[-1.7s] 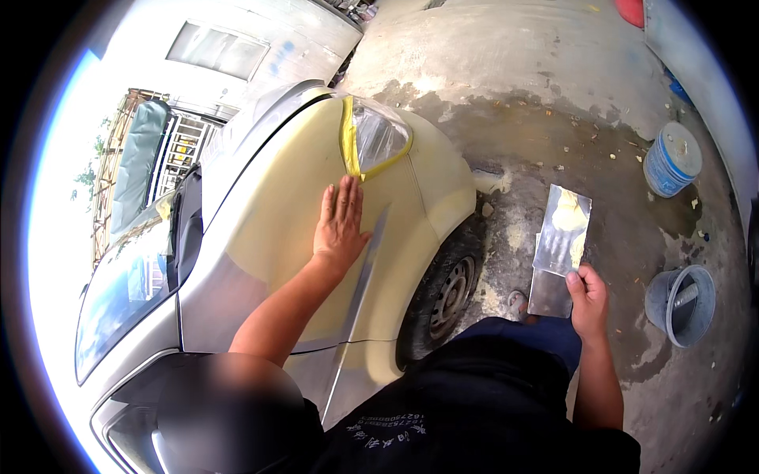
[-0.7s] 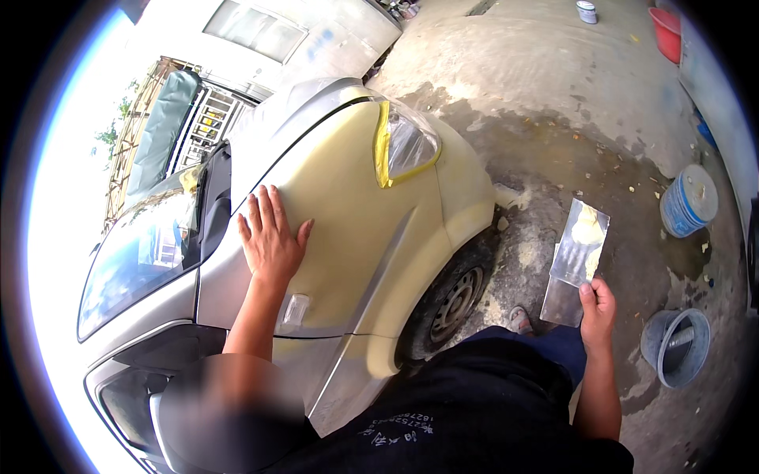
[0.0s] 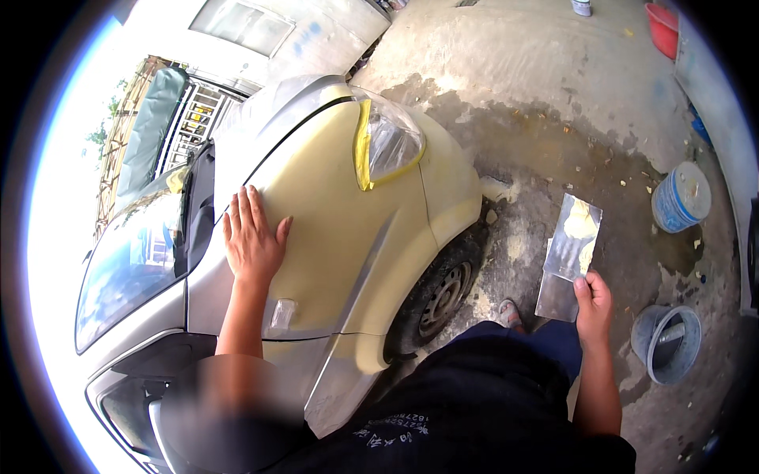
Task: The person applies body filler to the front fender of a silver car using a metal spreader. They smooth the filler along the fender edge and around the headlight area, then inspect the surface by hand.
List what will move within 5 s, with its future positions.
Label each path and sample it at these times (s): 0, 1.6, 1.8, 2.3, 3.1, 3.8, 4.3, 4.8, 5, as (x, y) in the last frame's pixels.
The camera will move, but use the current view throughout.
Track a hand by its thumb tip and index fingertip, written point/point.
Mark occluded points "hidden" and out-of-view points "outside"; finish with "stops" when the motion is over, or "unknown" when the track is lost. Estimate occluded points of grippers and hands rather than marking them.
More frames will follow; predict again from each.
metal putty spreader: (574, 238) (594, 319) (589, 340) (596, 339) (591, 338) (592, 341) (584, 357) (560, 366) (543, 370)
metal putty spreader: (557, 292) (564, 361) (560, 379) (561, 377) (555, 373) (561, 380) (551, 393) (522, 393) (505, 400)
left hand: (286, 218)/(250, 188) (365, 228)/(359, 187) (366, 278)/(371, 242) unknown
right hand: (579, 280)/(577, 286) (584, 355)/(579, 358) (581, 375)/(577, 376) (581, 376)/(577, 376) (576, 371)/(572, 373) (581, 377)/(578, 378) (571, 390)/(567, 393) (542, 395)/(538, 397) (524, 402)/(522, 402)

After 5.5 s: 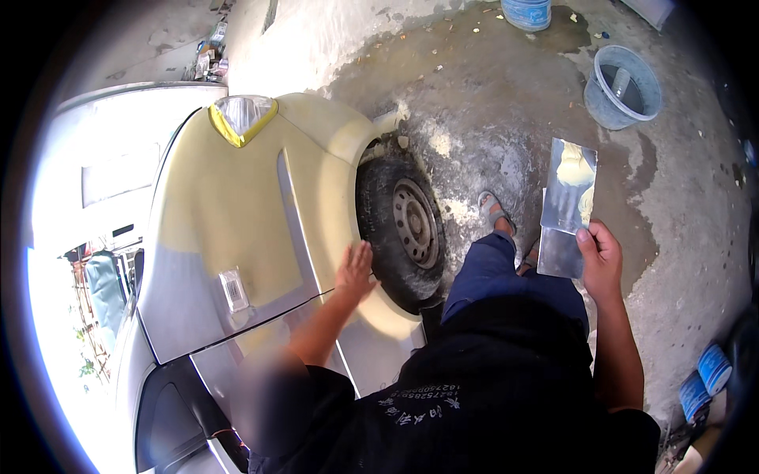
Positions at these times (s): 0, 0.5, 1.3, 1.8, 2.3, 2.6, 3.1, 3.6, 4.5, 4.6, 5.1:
metal putty spreader: (569, 187) (560, 194) (562, 195) (547, 194) (538, 195) (535, 192) (542, 189) (562, 180) (567, 179) (570, 181) (564, 175)
metal putty spreader: (560, 246) (554, 254) (560, 256) (547, 255) (540, 257) (537, 254) (540, 251) (551, 239) (556, 241) (559, 243) (554, 236)
right hand: (579, 230)/(579, 239) (574, 238)/(573, 244) (578, 237)/(576, 241) (567, 236)/(562, 238) (559, 237)/(557, 241) (558, 235)/(554, 239) (560, 233)/(558, 237) (572, 224)/(570, 230) (578, 224)/(577, 230) (581, 226)/(580, 232) (576, 219)/(576, 228)

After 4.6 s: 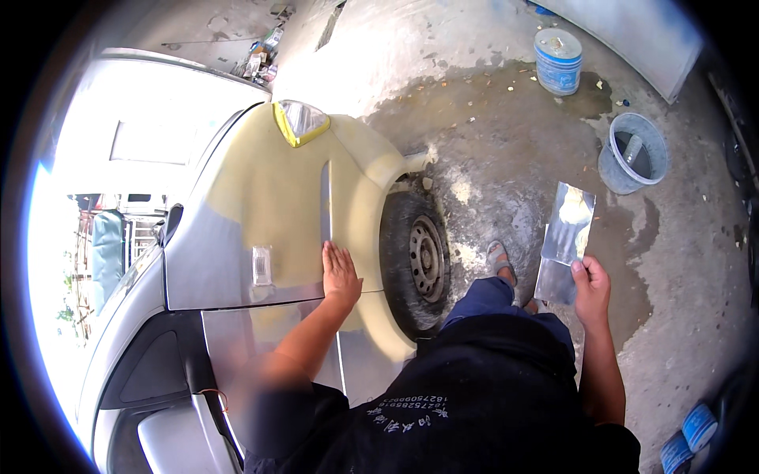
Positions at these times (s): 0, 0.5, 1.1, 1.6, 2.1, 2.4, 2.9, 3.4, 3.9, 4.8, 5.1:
metal putty spreader: (569, 224) (565, 219) (563, 219) (577, 234) (567, 228) (555, 228) (562, 233) (557, 227) (551, 222) stops
metal putty spreader: (555, 276) (551, 270) (553, 272) (567, 288) (559, 283) (551, 283) (556, 287) (553, 280) (547, 275) stops
left hand: (360, 277)/(344, 248) (356, 224)/(343, 196) (364, 276)/(349, 249) (369, 293)/(353, 267) unknown
right hand: (575, 263)/(573, 269) (571, 256)/(571, 265) (571, 257)/(571, 264) (585, 272)/(584, 278) (577, 266)/(576, 271) (569, 265)/(568, 269) (573, 270)/(572, 274) (569, 263)/(570, 269) (563, 257)/(565, 266) stops

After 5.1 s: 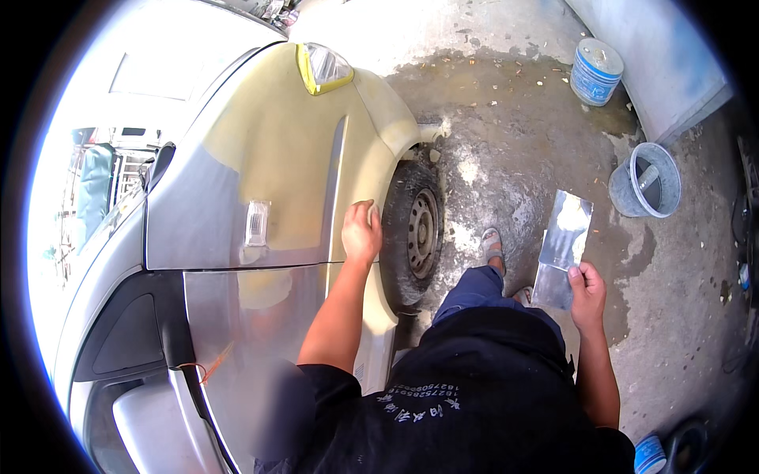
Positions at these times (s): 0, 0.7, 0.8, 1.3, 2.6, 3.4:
metal putty spreader: (567, 231) (563, 235) (564, 237) (567, 250) (587, 251) (602, 179)
metal putty spreader: (553, 282) (550, 287) (550, 289) (552, 302) (567, 299) (585, 233)
right hand: (572, 268)/(571, 276) (569, 272)/(569, 280) (570, 275)/(569, 282) (573, 289)/(571, 295) (585, 288)/(585, 294) (606, 223)/(603, 232)

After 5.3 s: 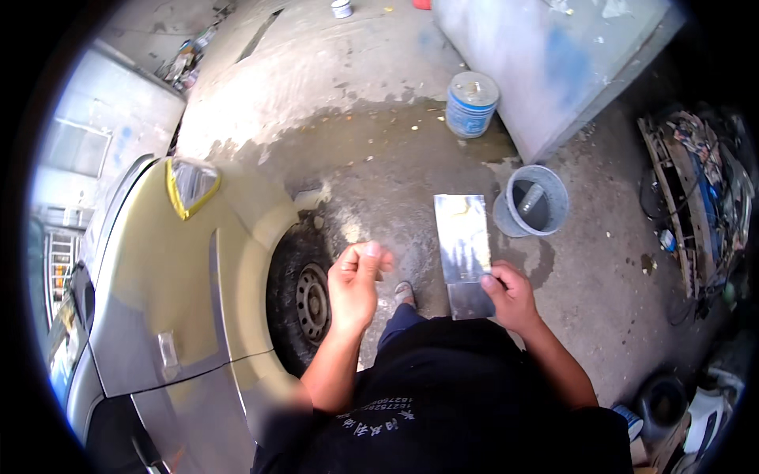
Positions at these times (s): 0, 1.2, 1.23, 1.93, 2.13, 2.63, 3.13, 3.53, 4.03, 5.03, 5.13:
metal putty spreader: (463, 239) (442, 215) (442, 215) (463, 223) (462, 225) (454, 201) (453, 193) (467, 205) (467, 214) (499, 257) (506, 273)
metal putty spreader: (470, 296) (474, 289) (473, 288) (503, 277) (505, 267) (489, 277) (490, 274) (501, 273) (502, 276) (548, 277) (564, 280)
left hand: (380, 247)/(386, 251) (446, 256)/(427, 203) (447, 259)/(429, 206) (451, 260)/(459, 212) (454, 262)/(461, 211) (461, 268)/(463, 213) (458, 262)/(459, 210) (460, 262)/(469, 213) (459, 259)/(479, 222) (470, 278)/(510, 245) (479, 288)/(516, 258)
right hand: (484, 278)/(488, 281) (484, 283)/(476, 253) (487, 279)/(478, 249) (506, 269)/(507, 230) (512, 264)/(507, 223) (496, 267)/(494, 220) (500, 253)/(498, 204) (506, 257)/(510, 203) (510, 253)/(505, 202) (555, 274)/(567, 224) (572, 281)/(584, 233)

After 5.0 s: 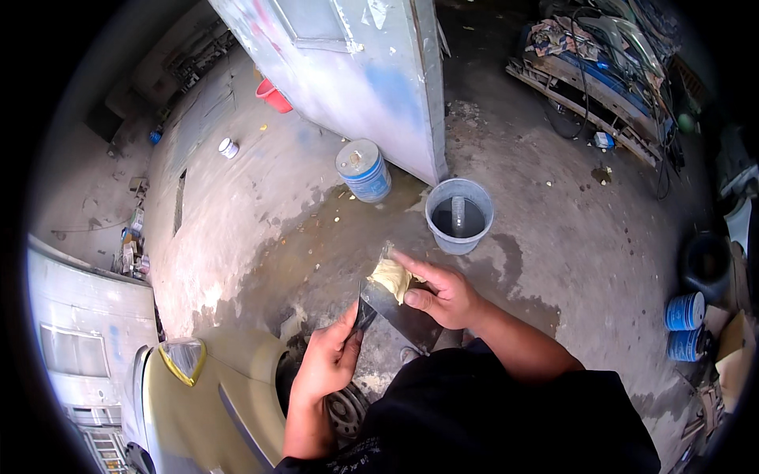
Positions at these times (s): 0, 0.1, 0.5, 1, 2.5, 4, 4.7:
metal putty spreader: (364, 310) (384, 315) (417, 271) (459, 242) (263, 272) (326, 321) (399, 393)
metal putty spreader: (403, 302) (422, 294) (593, 244) (500, 289) (285, 294) (356, 292) (451, 345)
left hand: (356, 336)/(361, 298) (372, 338)/(381, 301) (408, 272)/(412, 251) (467, 265)/(452, 223) (256, 293)/(267, 269) (341, 322)/(325, 323) (412, 411)/(379, 407)
right hand: (405, 296)/(394, 252) (426, 291)/(418, 245) (600, 237)/(600, 234) (503, 282)/(492, 263) (278, 279)/(269, 272) (334, 292)/(323, 310) (434, 348)/(421, 366)

